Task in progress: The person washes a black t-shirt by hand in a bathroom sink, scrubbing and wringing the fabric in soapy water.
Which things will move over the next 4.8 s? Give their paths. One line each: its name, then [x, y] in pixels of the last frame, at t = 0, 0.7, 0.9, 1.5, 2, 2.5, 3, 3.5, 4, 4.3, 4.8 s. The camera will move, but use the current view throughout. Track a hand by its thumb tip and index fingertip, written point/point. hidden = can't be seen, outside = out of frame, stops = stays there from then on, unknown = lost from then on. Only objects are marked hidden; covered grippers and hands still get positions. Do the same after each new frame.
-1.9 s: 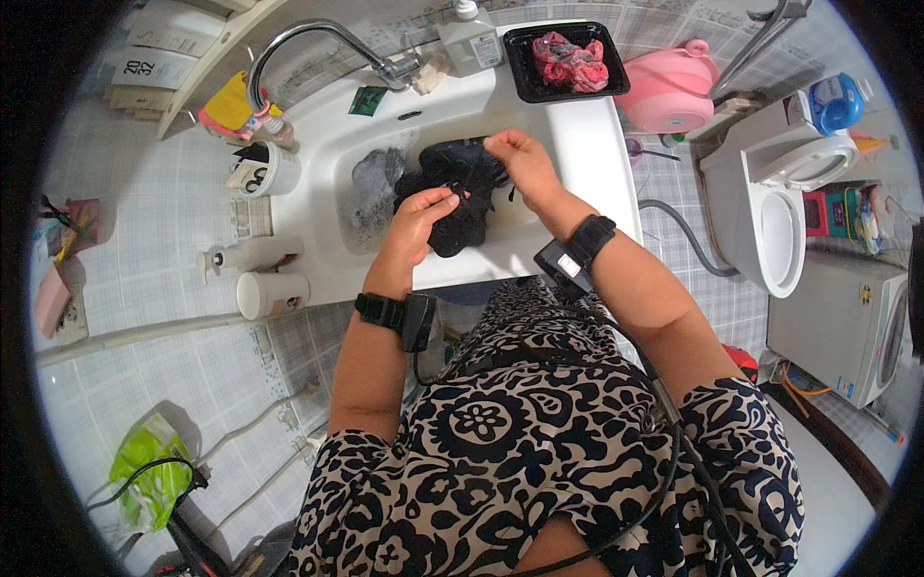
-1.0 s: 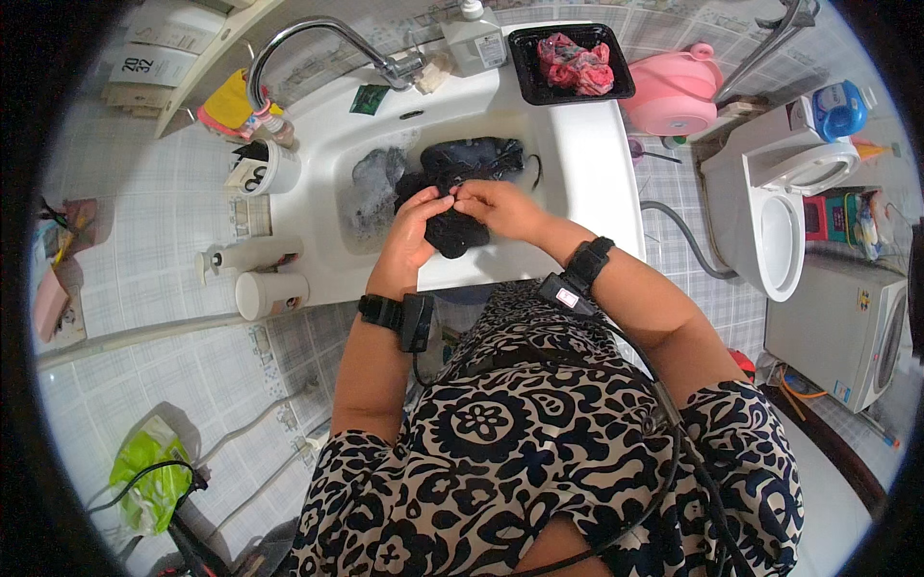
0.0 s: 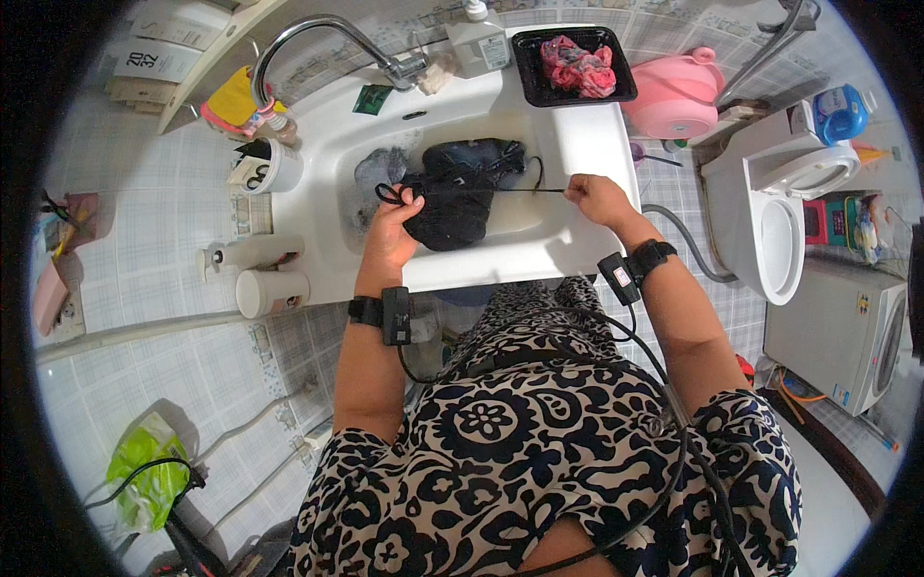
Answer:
left hand: [421, 200]/[406, 201] [434, 199]/[431, 193] [429, 196]/[424, 203] [456, 202]/[452, 194] [454, 196]/[449, 195] [445, 201]/[437, 201] [445, 194]/[443, 195] [429, 192]/[442, 186] [434, 199]/[456, 196] [442, 202]/[457, 198] [453, 197]/[449, 203]
right hand: [569, 196]/[570, 193] [481, 186]/[484, 180] [490, 165]/[492, 170] [467, 190]/[475, 186] [463, 194]/[466, 192] [460, 197]/[456, 194] [481, 175]/[476, 183] [508, 155]/[510, 157] [484, 195]/[479, 193] [475, 203]/[476, 198] [487, 189]/[489, 188]

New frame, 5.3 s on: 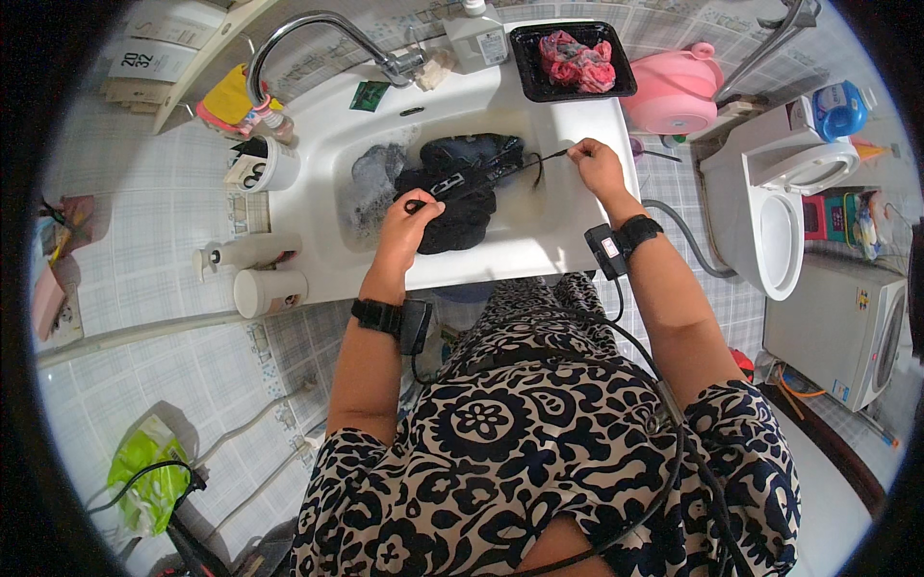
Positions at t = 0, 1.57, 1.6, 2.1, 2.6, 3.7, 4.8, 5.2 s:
black t-shirt: [458, 209] [455, 217] [456, 217] [457, 208] [459, 208] [480, 197] [466, 204] [455, 207]
left hand: [441, 204]/[433, 212] [456, 205]/[455, 208] [455, 204]/[454, 207] [443, 205]/[443, 210] [438, 204]/[442, 193] [449, 201]/[456, 187] [425, 217]/[417, 201] [407, 209]/[400, 197]
right hand: [570, 152]/[573, 153] [474, 208]/[472, 204] [475, 207]/[473, 203] [549, 168]/[547, 166] [517, 181]/[515, 158] [509, 169]/[495, 162] [522, 158]/[531, 157] [505, 158]/[510, 154]

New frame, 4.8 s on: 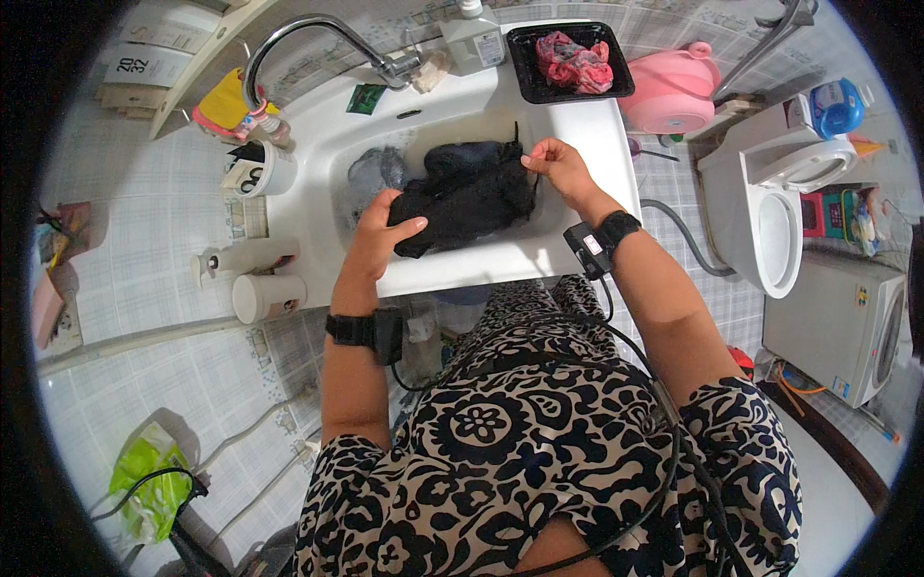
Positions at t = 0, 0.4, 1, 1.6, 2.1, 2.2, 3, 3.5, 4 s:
black t-shirt: [465, 206] [453, 210] [453, 213] [460, 218] [460, 216] [458, 216] [460, 211] [455, 215] [439, 216]
left hand: [423, 220]/[415, 204] [405, 212]/[399, 201] [409, 221]/[399, 206] [458, 217]/[454, 201] [450, 207]/[443, 205] [444, 203]/[439, 204] [445, 212]/[431, 196] [417, 226]/[411, 213] [375, 220]/[369, 207]
right hand: [520, 160]/[530, 159] [503, 160]/[508, 156] [508, 178]/[514, 168] [473, 200]/[471, 198] [481, 206]/[482, 198] [484, 205]/[486, 197] [497, 176]/[501, 177] [508, 172]/[516, 168] [518, 164]/[523, 158]

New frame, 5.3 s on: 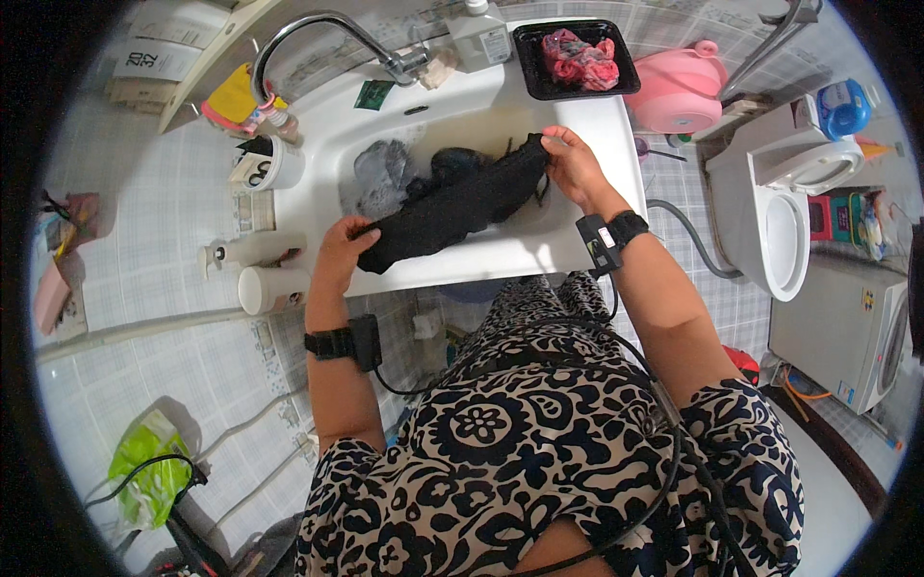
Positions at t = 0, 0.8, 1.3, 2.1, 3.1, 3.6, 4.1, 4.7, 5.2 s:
black t-shirt: [455, 208] [461, 205] [455, 202] [446, 200] [468, 222] [470, 181] [483, 180] [462, 202] [467, 196]
left hand: [377, 236]/[371, 225] [376, 196]/[377, 194] [346, 206]/[342, 205] [362, 211]/[358, 197] [390, 258]/[397, 242] [398, 181]/[408, 189] [461, 157]/[443, 180] [425, 185]/[457, 188] [445, 175]/[466, 170]
right hand: [544, 141]/[545, 134] [541, 150]/[532, 145] [557, 128]/[546, 130] [545, 162]/[546, 153] [560, 218]/[563, 207] [520, 132]/[512, 133] [491, 162]/[496, 134] [459, 206]/[444, 182] [448, 188]/[454, 185]

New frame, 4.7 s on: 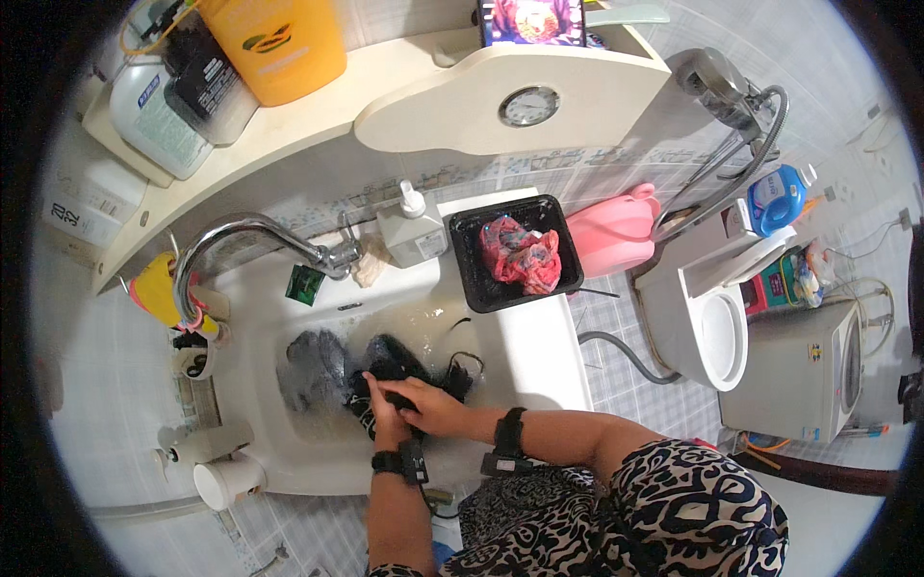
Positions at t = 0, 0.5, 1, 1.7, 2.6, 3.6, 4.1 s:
black t-shirt: [404, 401] [409, 397] [405, 387] [414, 378] [414, 387] [414, 368] [415, 388]
left hand: [364, 379]/[396, 377] [385, 375]/[406, 368] [401, 378]/[410, 382] [381, 362]/[389, 352] [397, 359]/[415, 358] [399, 363]/[386, 354] [405, 369]/[414, 368]
right hand: [404, 415]/[386, 391] [390, 392]/[394, 384] [392, 352]/[400, 350] [416, 352]/[400, 331] [387, 351]/[394, 348] [420, 340]/[404, 321] [391, 358]/[393, 352]

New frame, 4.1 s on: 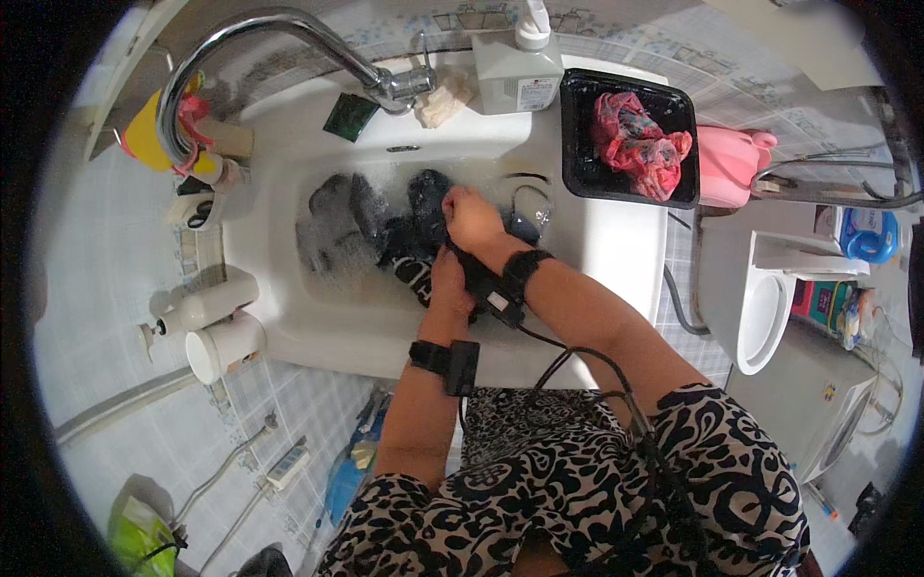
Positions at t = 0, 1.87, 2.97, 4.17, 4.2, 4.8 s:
left hand: [454, 236]/[463, 236] [432, 238]/[439, 235] [409, 243]/[386, 211] [377, 257]/[389, 244] [375, 257]/[390, 247] [417, 226]/[407, 222]
right hand: [438, 219]/[443, 212] [425, 225]/[439, 221] [495, 260]/[492, 231] [522, 175]/[508, 186] [524, 174]/[510, 187] [503, 211]/[515, 176]

